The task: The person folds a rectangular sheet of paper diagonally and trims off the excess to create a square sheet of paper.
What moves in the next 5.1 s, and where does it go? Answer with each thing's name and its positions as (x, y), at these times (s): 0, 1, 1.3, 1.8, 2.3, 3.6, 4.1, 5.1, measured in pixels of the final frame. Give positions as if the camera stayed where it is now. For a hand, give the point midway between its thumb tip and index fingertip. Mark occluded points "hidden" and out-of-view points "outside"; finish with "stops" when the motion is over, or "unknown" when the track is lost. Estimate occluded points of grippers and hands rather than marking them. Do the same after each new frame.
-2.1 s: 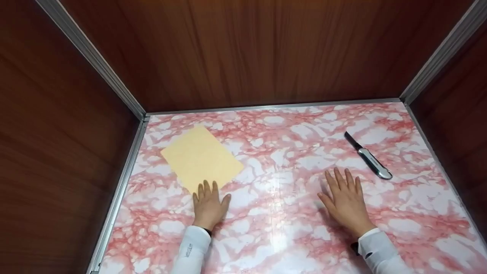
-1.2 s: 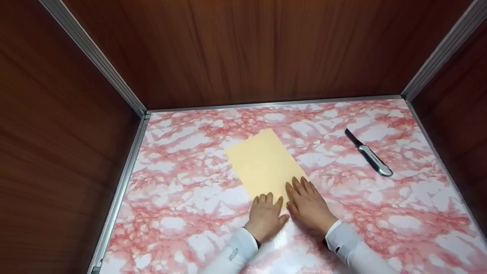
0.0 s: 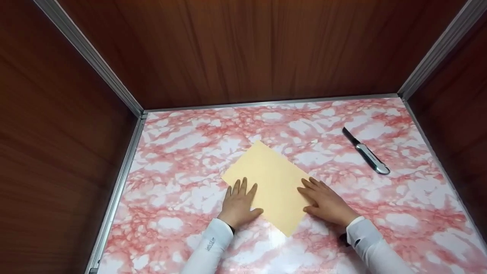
left hand: (263, 194) (271, 201) (275, 201) (277, 201) unknown
right hand: (304, 195) (305, 208) (305, 207) unknown

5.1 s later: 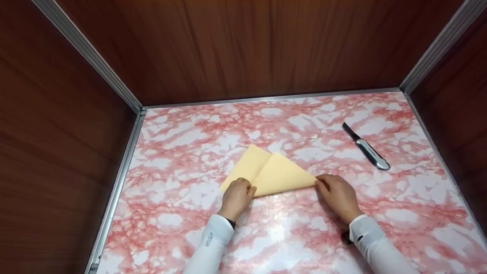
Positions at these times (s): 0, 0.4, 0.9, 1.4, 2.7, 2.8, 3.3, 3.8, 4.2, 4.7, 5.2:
left hand: (257, 187) (263, 176) (269, 182) (277, 184) stops

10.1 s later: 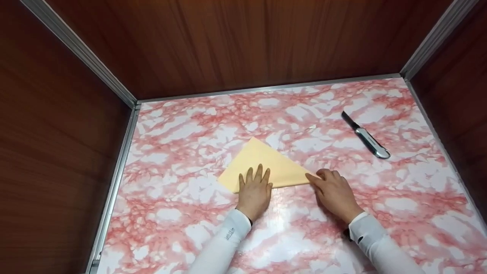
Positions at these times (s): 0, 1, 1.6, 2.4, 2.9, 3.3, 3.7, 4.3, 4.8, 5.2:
left hand: (274, 174) (274, 174) (274, 174) (274, 175) (274, 174) (276, 183) (279, 194) stops
right hand: (312, 177) (317, 170) (317, 167) (278, 192) stops

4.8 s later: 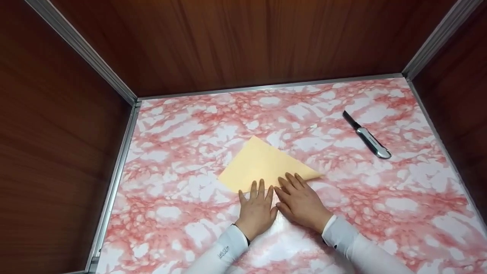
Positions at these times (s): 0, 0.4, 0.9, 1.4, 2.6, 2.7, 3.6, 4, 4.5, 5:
right hand: (280, 193) (280, 193) (290, 190) (303, 188) (316, 185) (316, 185) (330, 185) (327, 182) (310, 191) (309, 196)

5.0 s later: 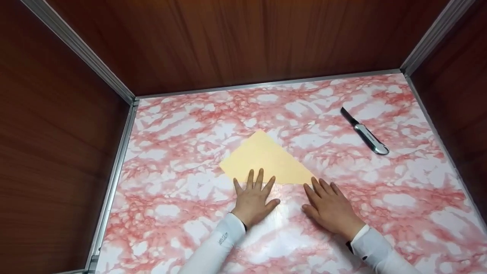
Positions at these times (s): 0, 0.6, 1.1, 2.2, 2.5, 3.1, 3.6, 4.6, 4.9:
yellow sheet of paper: (265, 160) (276, 156) (276, 157) (276, 157) (276, 157) (275, 157) (276, 154) (285, 150) (286, 150)
left hand: (281, 186) (281, 172) (283, 171) (274, 164) (257, 159) (242, 148) (249, 152) (254, 148) (256, 151)
right hand: (307, 193) (300, 205) (309, 180) (298, 153) (298, 153) (298, 153) (302, 149) (306, 138) (307, 138)

